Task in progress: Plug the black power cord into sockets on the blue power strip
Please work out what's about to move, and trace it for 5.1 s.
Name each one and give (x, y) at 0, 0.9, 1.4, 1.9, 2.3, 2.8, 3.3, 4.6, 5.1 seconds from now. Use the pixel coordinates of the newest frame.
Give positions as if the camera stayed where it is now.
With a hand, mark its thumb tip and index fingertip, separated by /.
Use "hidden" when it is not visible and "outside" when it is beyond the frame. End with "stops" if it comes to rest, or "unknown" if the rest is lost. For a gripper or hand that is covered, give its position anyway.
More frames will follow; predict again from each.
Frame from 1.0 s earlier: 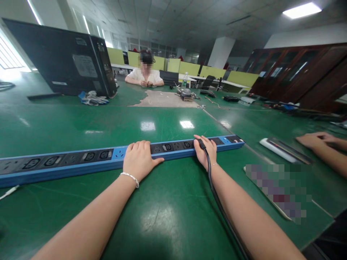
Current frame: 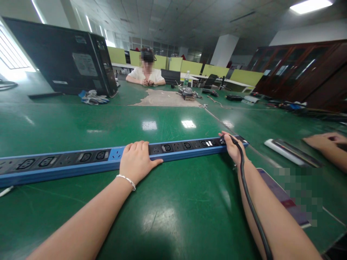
black power cord: (246, 191) (245, 192) (244, 192) (257, 186) (252, 188) (250, 190) (253, 190) (244, 193) (241, 194)

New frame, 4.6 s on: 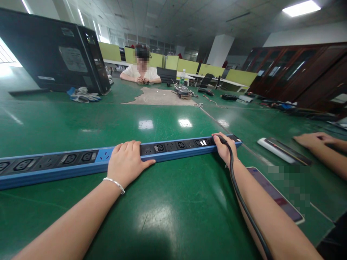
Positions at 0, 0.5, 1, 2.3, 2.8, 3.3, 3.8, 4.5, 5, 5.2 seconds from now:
black power cord: (237, 192) (235, 193) (232, 187) (211, 195) (210, 196) (220, 193) (169, 202) (173, 202) (176, 200) (173, 199)
left hand: (153, 159)/(142, 144) (153, 159)/(142, 144) (154, 160)/(141, 144) (154, 160)/(142, 145) (154, 160)/(142, 145) (154, 160)/(142, 145) (147, 154)/(142, 147) stops
right hand: (215, 136)/(212, 136) (216, 138)/(213, 135) (210, 133)/(204, 132) (190, 141)/(191, 135) (191, 140)/(190, 137) (204, 136)/(198, 135) (149, 141)/(149, 141) (150, 139)/(149, 140) (151, 137)/(149, 144) (149, 136)/(148, 145)

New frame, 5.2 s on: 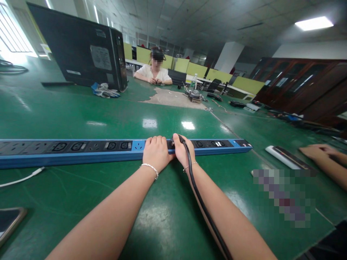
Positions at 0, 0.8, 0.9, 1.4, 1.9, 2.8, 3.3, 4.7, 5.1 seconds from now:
black power cord: (195, 190) (181, 192) (181, 192) (181, 192) (176, 184) (175, 192) (176, 193) (115, 204) (122, 204)
left hand: (171, 149)/(165, 142) (168, 144)/(166, 143) (168, 145)/(166, 143) (171, 151)/(173, 134) (175, 150)/(178, 140) (177, 147)/(178, 142) (175, 148)/(178, 142) (139, 143)/(139, 137) (143, 147)/(142, 140)
right hand: (175, 134)/(171, 141) (171, 141)/(172, 136) (171, 142)/(173, 137) (175, 152)/(174, 139) (180, 152)/(174, 142) stops

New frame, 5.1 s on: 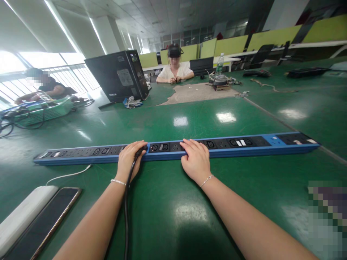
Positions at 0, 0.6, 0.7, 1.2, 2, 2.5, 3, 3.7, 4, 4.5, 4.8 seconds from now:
black power cord: (126, 198) (127, 201) (129, 202) (129, 200) (90, 198) (91, 198) (92, 199) (92, 199) (92, 200) (96, 203) (95, 199)
left hand: (145, 150)/(147, 144) (145, 151)/(146, 143) (145, 153)/(147, 144) (145, 151)/(146, 144) (110, 147)/(108, 140) (109, 148)/(108, 141) (109, 148)/(108, 141) (111, 150)/(112, 143) (113, 151)/(113, 143) (105, 154)/(113, 145) (113, 145)/(109, 144)

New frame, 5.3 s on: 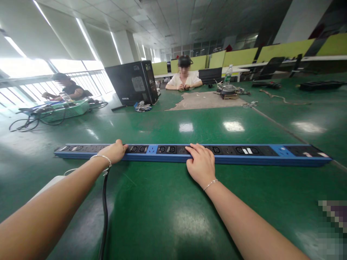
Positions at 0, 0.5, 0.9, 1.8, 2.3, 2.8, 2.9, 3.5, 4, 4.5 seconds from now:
black power cord: (105, 199) (103, 204) (101, 203) (104, 204) (102, 193) (134, 201) (134, 200) (132, 201) (134, 204) (134, 205)
left hand: (127, 145)/(121, 148) (128, 145)/(122, 148) (128, 145)/(122, 147) (127, 144)/(120, 148) (124, 130)/(117, 136) (152, 143)/(147, 145) (151, 142)/(147, 143) (152, 143)/(147, 143) (154, 144)/(150, 143) (154, 145)/(151, 144)

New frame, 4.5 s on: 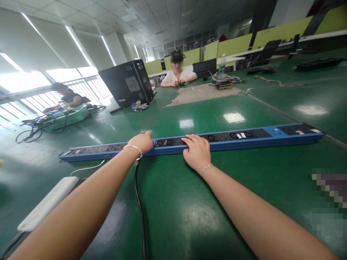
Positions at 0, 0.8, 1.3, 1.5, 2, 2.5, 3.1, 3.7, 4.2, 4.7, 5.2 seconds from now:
black power cord: (138, 196) (139, 197) (138, 194) (138, 193) (138, 183) (140, 186) (143, 181) (165, 187) (167, 187) (169, 188) (170, 188)
left hand: (151, 140)/(149, 140) (151, 140)/(146, 141) (151, 139)/(145, 141) (151, 139)/(145, 142) (152, 140)/(146, 143) (151, 139)/(145, 143) (147, 131)/(147, 130) (177, 136)/(176, 137) (181, 136)/(176, 133) (181, 136)/(179, 139) (179, 137)/(177, 135)

